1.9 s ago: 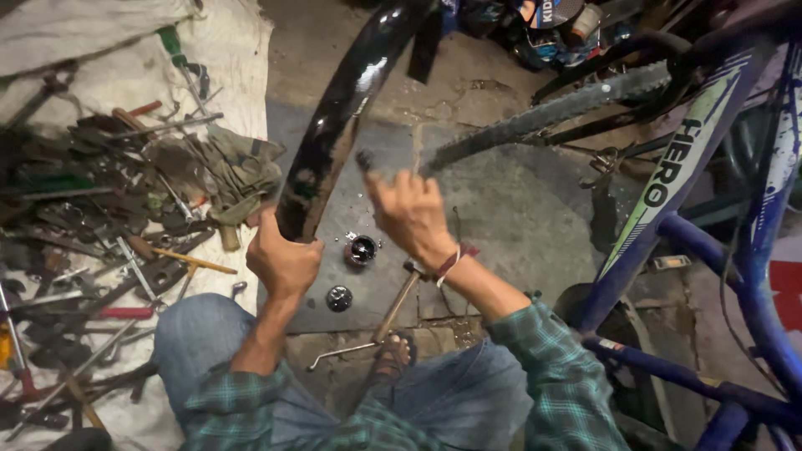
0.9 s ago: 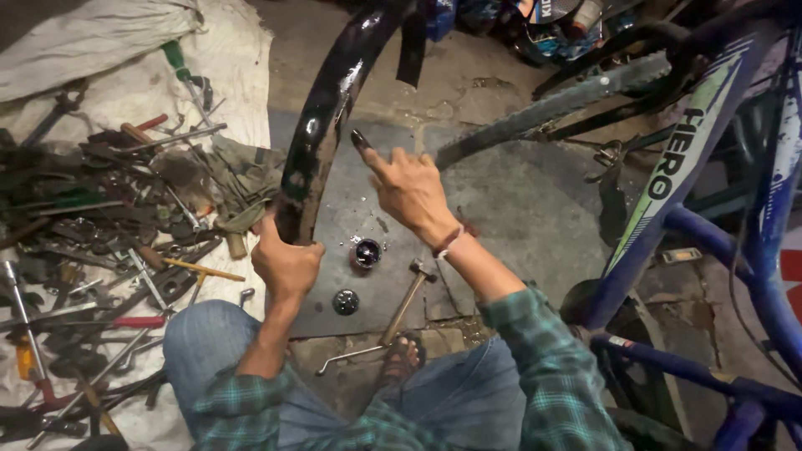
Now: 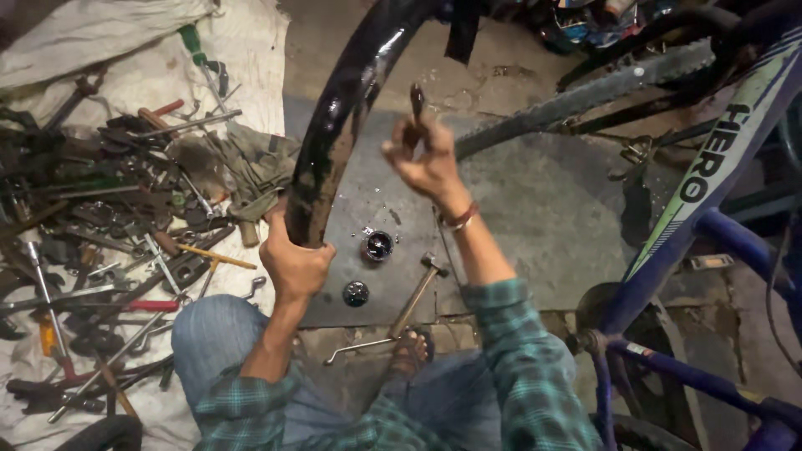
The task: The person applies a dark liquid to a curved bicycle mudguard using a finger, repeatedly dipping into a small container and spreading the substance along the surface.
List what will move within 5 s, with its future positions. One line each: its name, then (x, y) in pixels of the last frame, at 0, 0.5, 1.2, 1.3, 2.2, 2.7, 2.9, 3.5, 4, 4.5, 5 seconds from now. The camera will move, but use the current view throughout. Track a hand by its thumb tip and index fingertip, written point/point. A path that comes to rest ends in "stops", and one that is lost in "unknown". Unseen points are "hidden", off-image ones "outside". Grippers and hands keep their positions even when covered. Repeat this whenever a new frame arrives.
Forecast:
curved black bicycle mudguard: (351, 90) (354, 88) (348, 84) (341, 99) (303, 198) (289, 200) (286, 190) (347, 82) (368, 80) (371, 75) (369, 70)
left hand: (326, 238)/(296, 202) (327, 240)/(301, 208) (325, 237)/(299, 208) (322, 228)/(294, 200) (324, 205)/(282, 193) (301, 201)/(273, 193) (297, 203)/(263, 187) (316, 226)/(285, 194) (325, 229)/(294, 192) stops
right hand: (384, 146)/(394, 131) (363, 191)/(363, 175) (374, 207)/(358, 208) (396, 194)/(386, 190) (387, 268)/(386, 240) (387, 265)/(387, 254) (383, 272)/(384, 249) (426, 151)/(440, 68) (427, 115)/(436, 47) (428, 112)/(434, 69) (385, 186)/(381, 181)

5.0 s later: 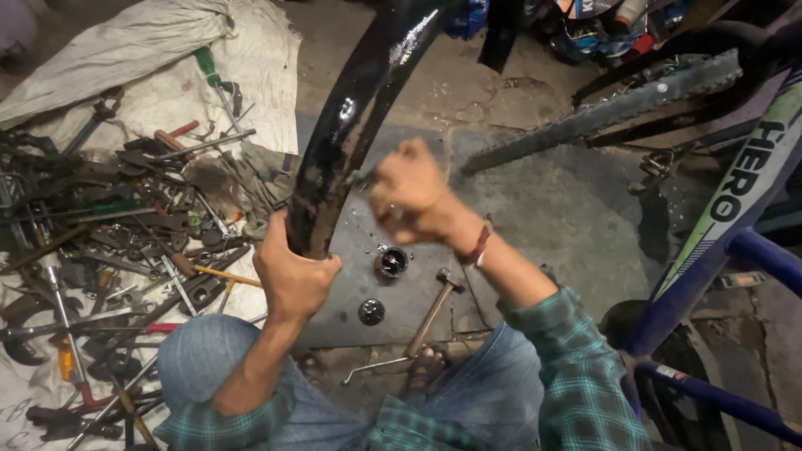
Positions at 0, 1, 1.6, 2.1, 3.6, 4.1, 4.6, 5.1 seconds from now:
curved black bicycle mudguard: (371, 90) (366, 92) (380, 97) (390, 97) (386, 101) (387, 103) (381, 102) (380, 102)
right hand: (390, 204)/(385, 199) (427, 114)/(429, 65) (443, 121)/(433, 56) (442, 124)/(424, 67) (402, 187)/(397, 196) (415, 186)/(416, 185) (403, 176)/(408, 173) (390, 197)/(389, 192)

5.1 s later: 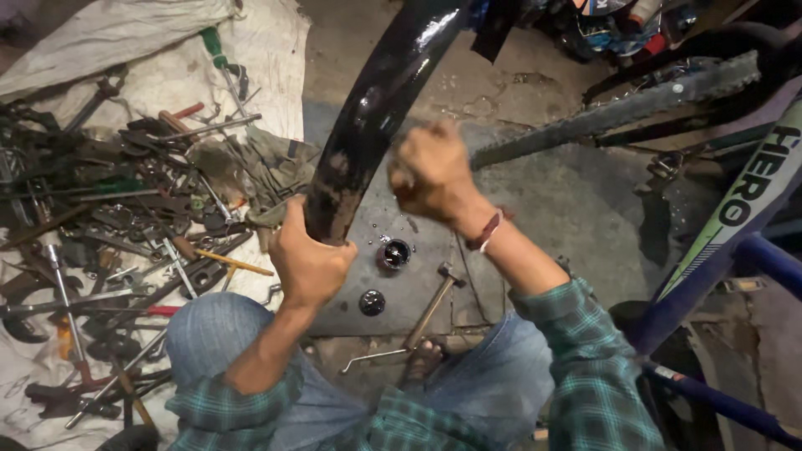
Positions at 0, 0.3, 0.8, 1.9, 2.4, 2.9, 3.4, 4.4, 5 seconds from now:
curved black bicycle mudguard: (388, 90) (389, 89) (371, 85) (373, 80) (366, 81) (408, 95) (413, 95) (404, 105) (417, 108)
left hand: (346, 236)/(319, 203) (347, 238)/(321, 207) (344, 240)/(319, 210) (348, 234)/(323, 203) (347, 238)/(326, 207) (349, 235)/(321, 198) (343, 228)/(321, 196) (331, 220)/(316, 194) (335, 222)/(321, 197)
right hand: (396, 188)/(395, 183) (389, 194)/(382, 189) (413, 152)/(416, 142) (420, 122)/(431, 101) (371, 173)/(375, 159) (445, 143)/(441, 60) (448, 157)/(444, 122) (410, 200)/(395, 182) (411, 229)/(414, 142)

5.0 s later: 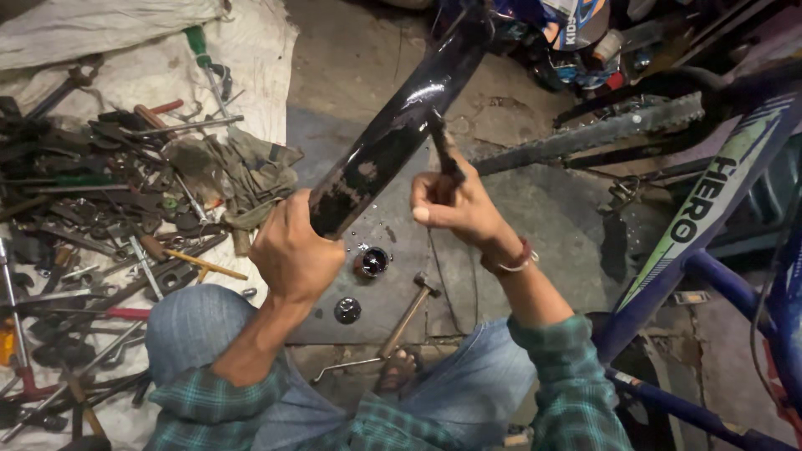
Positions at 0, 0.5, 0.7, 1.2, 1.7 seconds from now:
right hand: (401, 229)/(407, 146) (462, 169)/(493, 102) (461, 142)/(491, 67) (418, 205)/(409, 170) (398, 251)/(366, 207)

